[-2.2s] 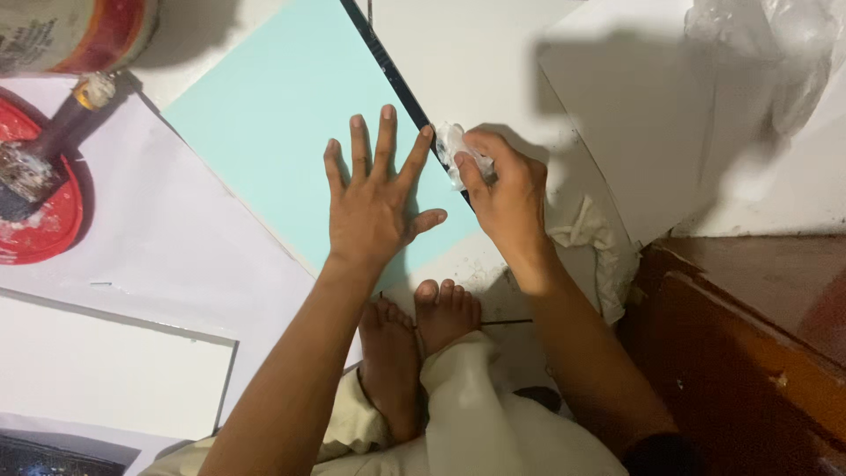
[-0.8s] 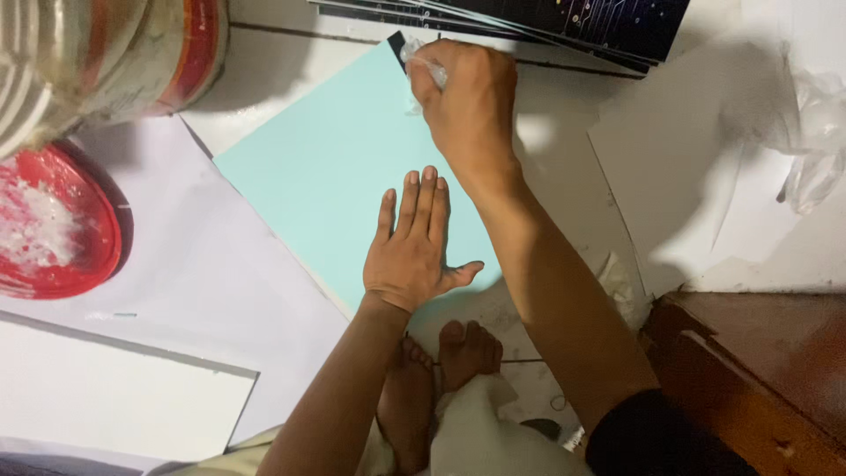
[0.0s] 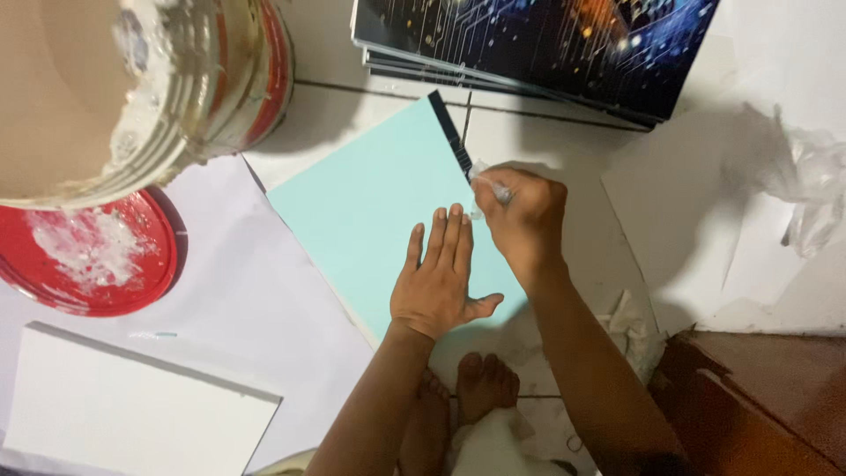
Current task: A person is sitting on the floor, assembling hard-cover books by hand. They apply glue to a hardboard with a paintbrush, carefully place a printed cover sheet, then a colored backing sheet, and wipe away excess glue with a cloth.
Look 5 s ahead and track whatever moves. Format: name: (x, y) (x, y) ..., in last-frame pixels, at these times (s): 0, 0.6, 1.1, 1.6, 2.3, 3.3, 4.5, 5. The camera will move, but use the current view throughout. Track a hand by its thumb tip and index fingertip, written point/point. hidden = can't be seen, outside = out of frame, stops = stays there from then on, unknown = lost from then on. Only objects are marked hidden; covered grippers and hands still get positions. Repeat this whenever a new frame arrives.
crumpled white tissue: (488, 189) (581, 263) (591, 267) (587, 266) stops
white paper pad with mint-green backing: (391, 218) (416, 252) (420, 248) hidden hidden (437, 408) stops
dark printed cover sheet: (456, 143) (456, 143) (509, 242) outside (496, 393) (576, 466) outside outside
left hand: (504, 309)/(467, 228) (437, 250)/(382, 197) (354, 199)/(324, 161) (394, 453)/(435, 397) (407, 441)/(409, 437) (370, 407)/(330, 361) outside/(279, 453) outside/(188, 468)
right hand: (476, 190)/(480, 185) (563, 263)/(575, 264) (577, 288)/(624, 268) (669, 345)/(569, 305) (523, 341)/(510, 335) (575, 367)/(582, 363) (387, 464)/(385, 466) outside

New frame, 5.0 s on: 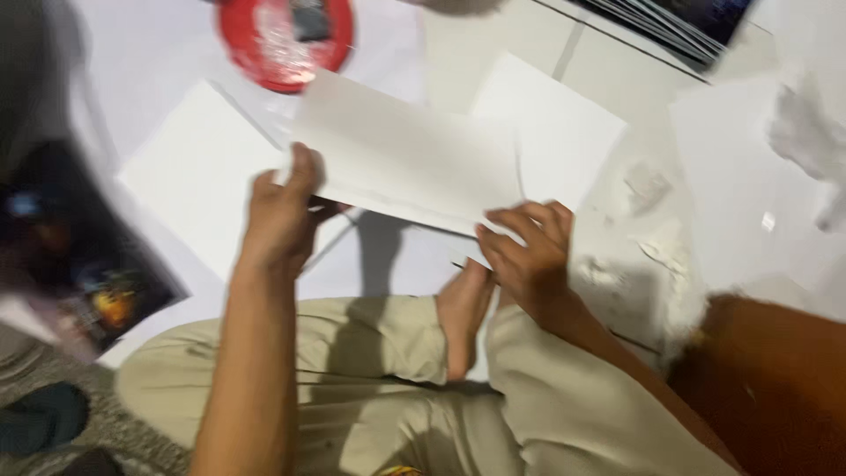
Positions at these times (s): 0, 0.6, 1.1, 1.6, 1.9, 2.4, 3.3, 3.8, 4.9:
dark printed cover sheet: (403, 159) (339, 153) outside (478, 137) (466, 181) (510, 214) (526, 166) (543, 138) (545, 132)
left hand: (302, 138)/(319, 165) (229, 172)/(169, 208) outside (501, 297)/(495, 299) (494, 309)/(495, 309) (408, 273)/(410, 260) (454, 187)/(446, 191) (475, 164)/(469, 175) (475, 160)/(459, 176)
right hand: (480, 230)/(484, 244) (462, 223)/(463, 235) (456, 231)/(462, 218) (589, 227)/(568, 214) (577, 210)/(576, 207) (579, 276)/(585, 261) (580, 232)/(577, 241) (614, 194)/(603, 207) (597, 196)/(610, 181)

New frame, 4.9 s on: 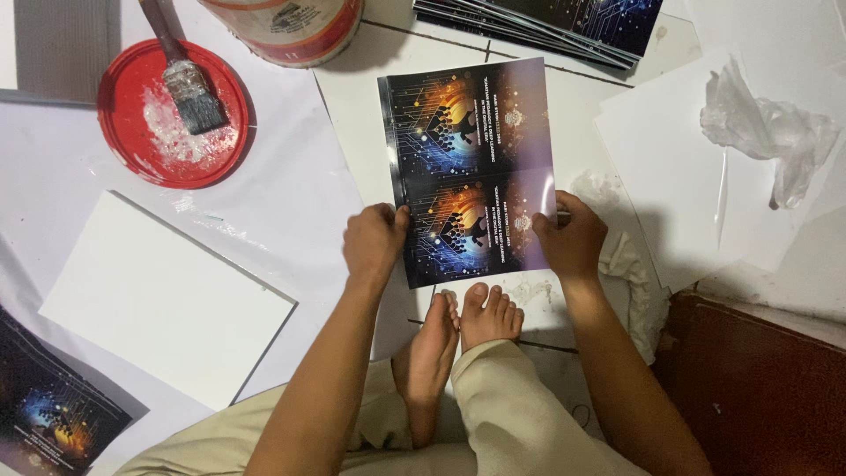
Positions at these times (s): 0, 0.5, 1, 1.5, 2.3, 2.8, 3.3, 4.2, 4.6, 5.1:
dark printed cover sheet: (469, 173) (468, 174) (474, 183) (466, 193) (808, 142) stops
booklet with dark printed cover: (568, 19) (568, 19) (568, 19) (568, 19) (568, 19) outside outside outside stops
left hand: (406, 216)/(395, 233) (421, 209)/(404, 172) (419, 155)/(398, 124) (415, 129)/(387, 85) (421, 164)/(385, 130) (419, 161)/(389, 134) (418, 157)/(390, 133) (414, 174)/(386, 147) (350, 203)/(335, 180) (148, 215)/(77, 215)
right hand: (539, 223)/(549, 203) (537, 224)/(549, 205) (538, 223)/(550, 206) (544, 220)/(551, 210) (728, 185)/(740, 184) (621, 24)/(657, 18) (652, 4)/outside (619, 60)/(635, 53) (607, 145)/(620, 134) (638, 191)/(627, 182)

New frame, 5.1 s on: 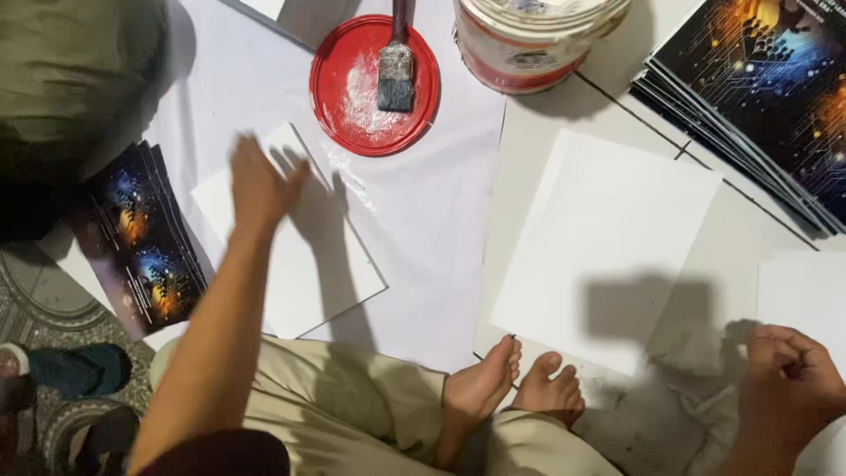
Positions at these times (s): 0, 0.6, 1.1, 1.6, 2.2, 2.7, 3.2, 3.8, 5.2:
white paper pad with mint-green backing: (605, 251) (605, 251) (605, 251) (605, 251) hidden hidden hidden hidden (646, 256)
dark printed cover sheet: (139, 245) (130, 265) (93, 266) (214, 402) (583, 294) (607, 256) (608, 251) (718, 251) (682, 238)
left hand: (305, 167)/(254, 145) (198, 276)/(183, 285) (104, 306)/(109, 291) (81, 376)/(84, 400) (469, 248)/(486, 189) (534, 246)/(518, 225) (539, 248)/(519, 227) (632, 183)/(621, 64) (560, 212)/(561, 201)
right hand: (772, 351)/(763, 335) (762, 344)/(750, 348) (727, 349)/(721, 333) (596, 350)/(540, 279) (639, 307)/(654, 287) (660, 280)/(684, 276) (655, 278)/(667, 283) (742, 288)/(739, 272) (722, 303)/(747, 315)

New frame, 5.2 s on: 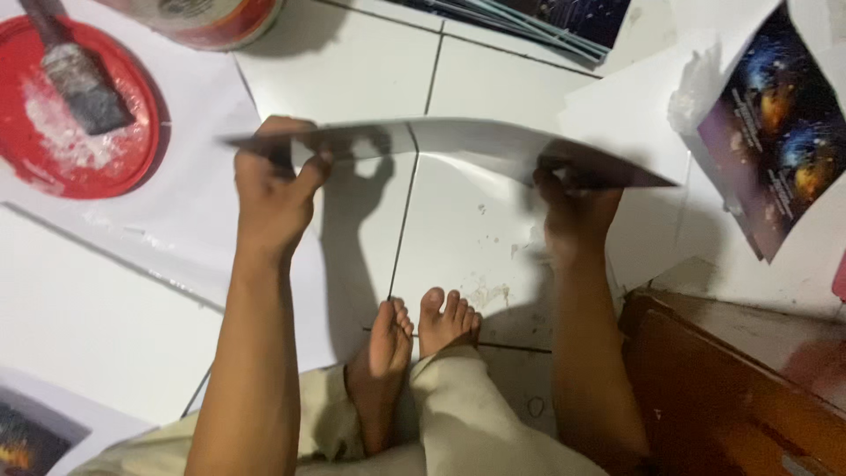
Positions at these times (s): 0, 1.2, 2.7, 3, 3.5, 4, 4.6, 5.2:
dark printed cover sheet: (443, 138) (392, 179) (375, 171) (375, 170) (384, 159) (386, 171) (387, 170) (380, 162)
left hand: (331, 159)/(322, 149) (332, 112)/(307, 101) (316, 113)/(314, 108) (311, 113)/(313, 102) (317, 93)/(314, 96) unknown
right hand: (535, 173)/(556, 175) (420, 269)/(444, 272) (444, 279)/(443, 270) (448, 274)/(459, 284) (452, 257)/(462, 274) (441, 263)/(443, 275) stops

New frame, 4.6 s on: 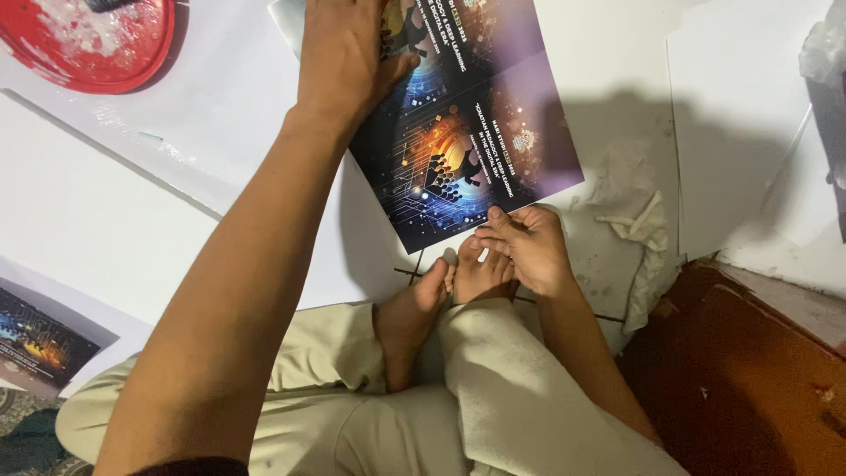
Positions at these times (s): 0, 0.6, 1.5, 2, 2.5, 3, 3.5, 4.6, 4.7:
left hand: (413, 70)/(393, 1) (421, 97)/outside (422, 103)/outside (422, 105)/outside (409, 103)/(340, 13) (405, 110)/(322, 36) (367, 96)/(338, 71) (404, 156)/(368, 111) (391, 147)/(370, 118)
right hand: (491, 215)/(492, 233) (489, 216)/(488, 231) (555, 195)/(555, 199) (557, 191)/(560, 194) (563, 187)/(562, 194) (561, 190)/(566, 192) (562, 187)/(553, 206) (557, 193)/(550, 208) (557, 197)/(549, 207)

